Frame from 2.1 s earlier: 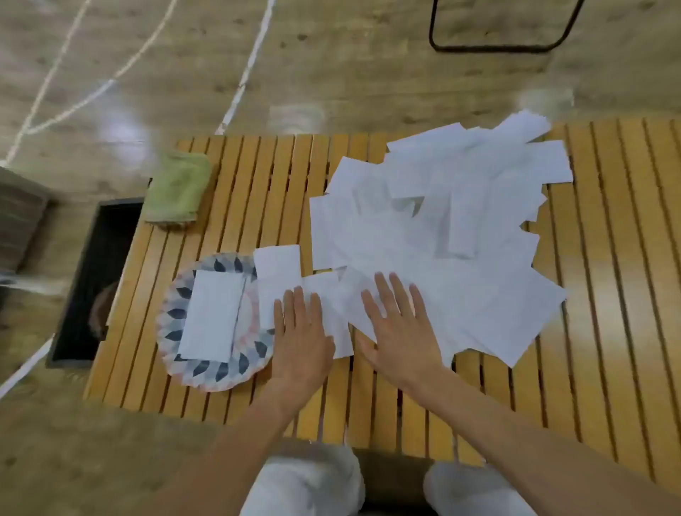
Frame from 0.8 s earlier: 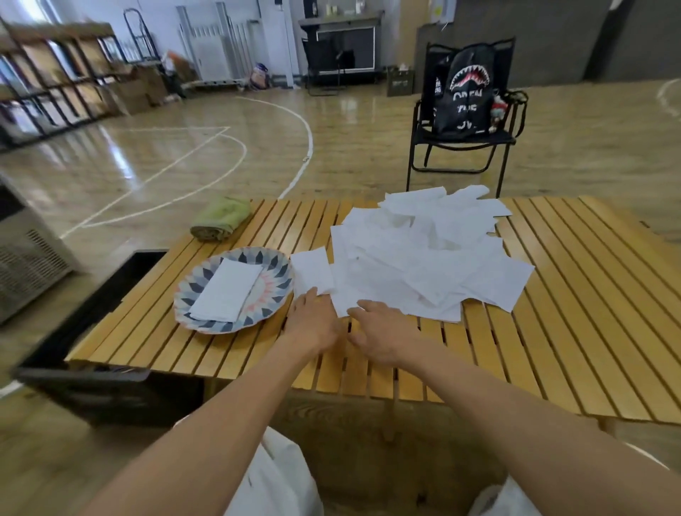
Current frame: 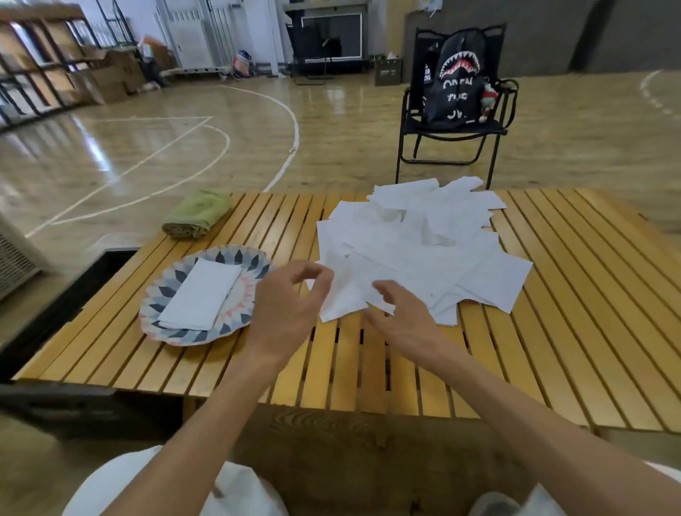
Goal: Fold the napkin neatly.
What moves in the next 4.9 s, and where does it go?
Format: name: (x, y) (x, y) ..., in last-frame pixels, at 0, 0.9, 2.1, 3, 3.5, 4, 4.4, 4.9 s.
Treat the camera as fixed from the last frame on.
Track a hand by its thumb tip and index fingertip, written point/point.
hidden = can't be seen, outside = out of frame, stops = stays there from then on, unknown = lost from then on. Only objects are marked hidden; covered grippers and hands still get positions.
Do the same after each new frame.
white paper napkin: (311, 281) (389, 344) (374, 359) (377, 371) (377, 371) (377, 371) (377, 371) hidden
white paper napkin: (340, 298) (340, 298) (340, 298) (370, 316) (376, 295) (383, 299) (383, 348) (379, 363)
left hand: (328, 269)/(331, 267) (379, 334)/(374, 300) (342, 334)/(344, 320) (361, 320)/(374, 315) (339, 289)/(344, 282) (333, 293)/(344, 291) (341, 340)/(353, 335) (346, 364)/(357, 351)
right hand: (363, 306)/(372, 279) (396, 330)/(395, 343) (391, 358)/(384, 336) (380, 326)/(377, 318) (411, 298)/(405, 288) (429, 302)/(415, 305) (421, 338)/(413, 328) (415, 356)/(407, 346)

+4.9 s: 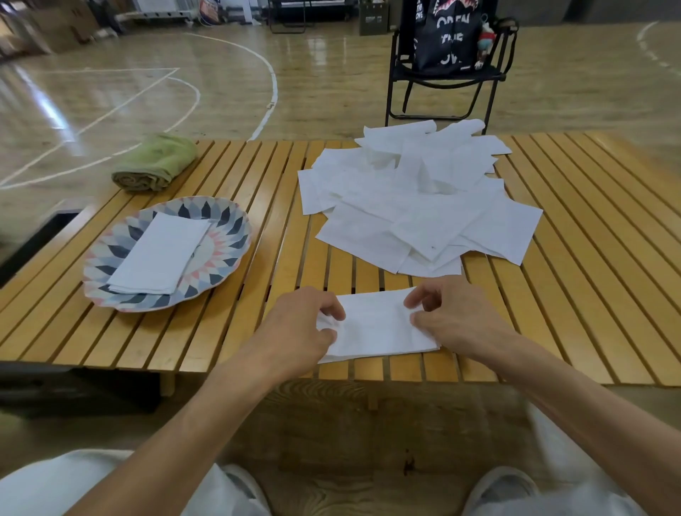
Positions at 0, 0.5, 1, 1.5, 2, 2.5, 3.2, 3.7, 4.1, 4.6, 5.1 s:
white paper napkin: (438, 222) (438, 222) (438, 222) (438, 222) (446, 199) (408, 207) (373, 319) (373, 324) (378, 328) (384, 318) (376, 314)
left hand: (335, 326)/(348, 310) (352, 319)/(353, 303) (375, 284)/(379, 275) (363, 279)/(364, 265) (378, 265)/(370, 239) (375, 243)/(368, 225) (326, 300)/(325, 308) (325, 311)/(316, 304) (359, 316)/(365, 302) (357, 315)/(366, 294) (355, 297)/(363, 277)
right hand: (415, 314)/(405, 303) (398, 311)/(393, 310) (402, 285)/(402, 277) (401, 273)/(413, 257) (416, 226)/(414, 209) (454, 212)/(466, 196) (415, 301)/(414, 306) (418, 315)/(424, 312) (395, 309)/(384, 296) (411, 234)/(416, 218) (410, 222)/(411, 219)

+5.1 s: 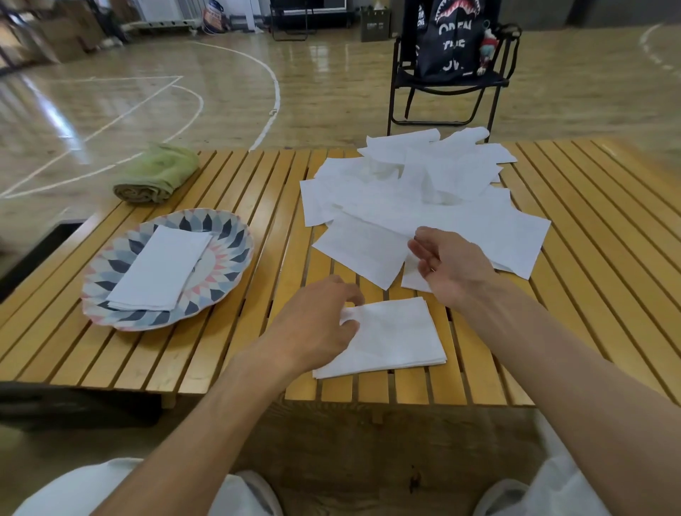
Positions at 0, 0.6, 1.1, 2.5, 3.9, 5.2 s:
white paper napkin: (364, 250) (388, 268) (410, 290) (377, 328) (373, 319) (358, 334)
white paper napkin: hidden hidden hidden (429, 268) (433, 273) (416, 250)
left hand: (359, 315)/(367, 294) (350, 252)/(340, 218) (393, 268)/(379, 240) (343, 309)/(333, 291) (346, 323)/(356, 294) (376, 245)/(381, 243)
right hand: (414, 236)/(416, 233) (426, 231)/(424, 218) (426, 226)/(420, 221) (411, 299)/(412, 278) (449, 300)/(442, 276) (482, 186)/(467, 189)

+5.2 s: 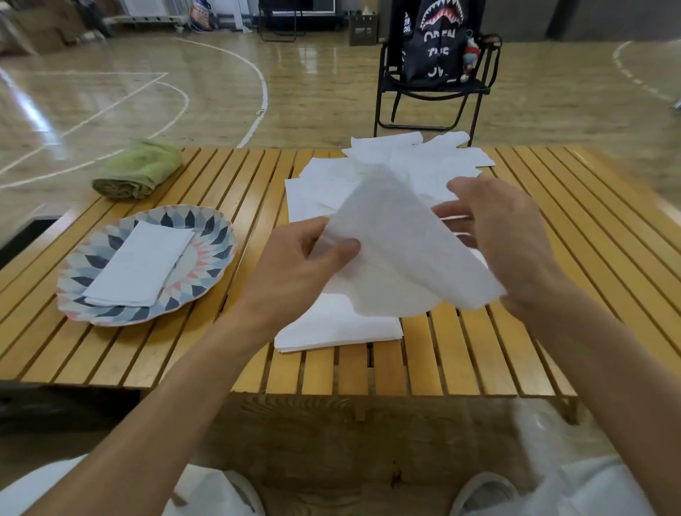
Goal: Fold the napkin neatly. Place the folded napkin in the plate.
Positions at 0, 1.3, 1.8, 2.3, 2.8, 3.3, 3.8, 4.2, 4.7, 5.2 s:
white paper napkin: (394, 245) (352, 275) (357, 263) (350, 266) (341, 309) (344, 314) (344, 336) (353, 336) (281, 258) (156, 238)
left hand: (355, 240)/(360, 238) (311, 237)/(319, 230) (325, 242)/(323, 230) (299, 227)/(300, 230) (287, 291)/(291, 267) (302, 297)/(314, 261) (322, 323)/(331, 305) (341, 331)/(342, 327) (275, 258)/(273, 238) (113, 241)/(117, 234)
right hand: (456, 184)/(442, 187) (399, 243)/(402, 217) (398, 246)/(397, 232) (401, 233)/(402, 246) (380, 285)/(381, 262) (372, 299)/(371, 263) (364, 325)/(366, 314) (375, 314)/(360, 295) (300, 272)/(293, 274) (170, 242)/(170, 234)

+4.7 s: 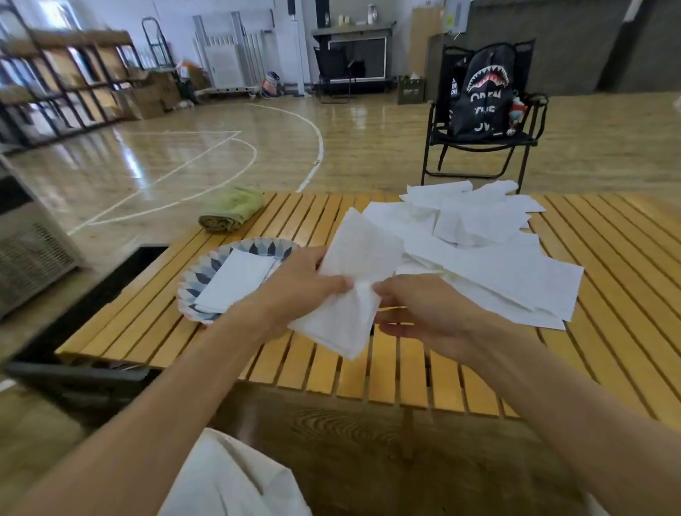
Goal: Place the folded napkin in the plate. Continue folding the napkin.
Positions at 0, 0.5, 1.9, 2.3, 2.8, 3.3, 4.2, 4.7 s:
white paper napkin: (349, 283) (244, 264) (251, 282) (233, 279) stops
white paper napkin: hidden hidden hidden hidden (462, 298) (452, 296) (460, 296) (412, 335)
left hand: (355, 277)/(353, 262) (223, 262)/(225, 256) (232, 304)/(246, 273) (380, 300)/(391, 268) (449, 315)/(449, 300) (437, 320)/(435, 307) (441, 296)/(434, 296) (364, 328)/(374, 319)
right hand: (373, 290)/(366, 292) (261, 265)/(260, 259) (274, 305)/(279, 287) (389, 301)/(392, 283) (480, 316)/(476, 305) (459, 291)/(464, 282) (473, 312)/(475, 297) (471, 306)/(464, 288)

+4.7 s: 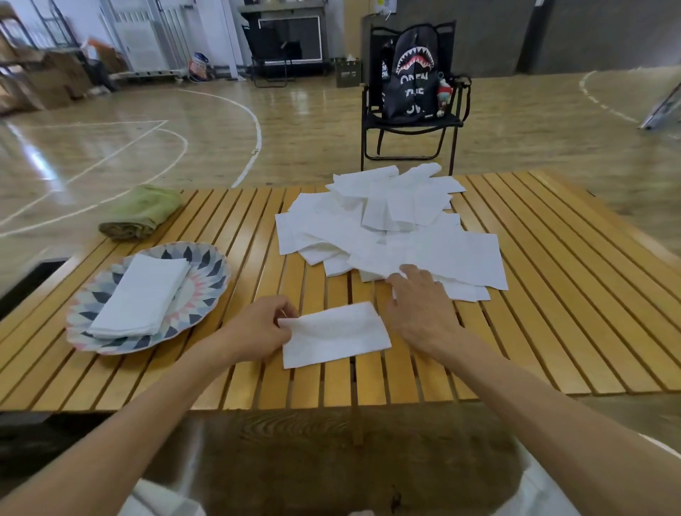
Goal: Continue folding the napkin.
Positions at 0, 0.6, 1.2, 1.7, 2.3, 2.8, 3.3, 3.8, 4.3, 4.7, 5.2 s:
white paper napkin: (334, 334) (331, 336) (342, 343) (323, 358) (323, 358) hidden hidden hidden hidden hidden hidden
white paper napkin: (388, 259) (388, 259) (372, 262) (304, 282) (332, 328) (329, 341) (335, 349) (342, 351) (322, 364) stops
white paper napkin: hidden hidden hidden hidden (403, 303) (403, 303) (403, 303) (395, 307) (355, 307) (327, 300) (320, 346)
left hand: (288, 332)/(298, 321) (320, 351)/(323, 315) (325, 361)/(328, 323) (296, 251)/(319, 259) (301, 303)/(305, 309) (299, 314)/(296, 325) (321, 344)/(335, 322) (323, 346)/(335, 326) (349, 301)/(365, 280) (297, 260)/(302, 262) (294, 308)/(291, 314)
right hand: (394, 296)/(389, 278) (347, 338)/(343, 317) (368, 254)/(371, 254) (317, 300)/(314, 300) (374, 315)/(383, 322) (377, 325)/(382, 325) (357, 334)/(355, 325) (406, 304)/(409, 306) (371, 284)/(374, 290) (386, 253)/(369, 261) (371, 316)/(373, 302)

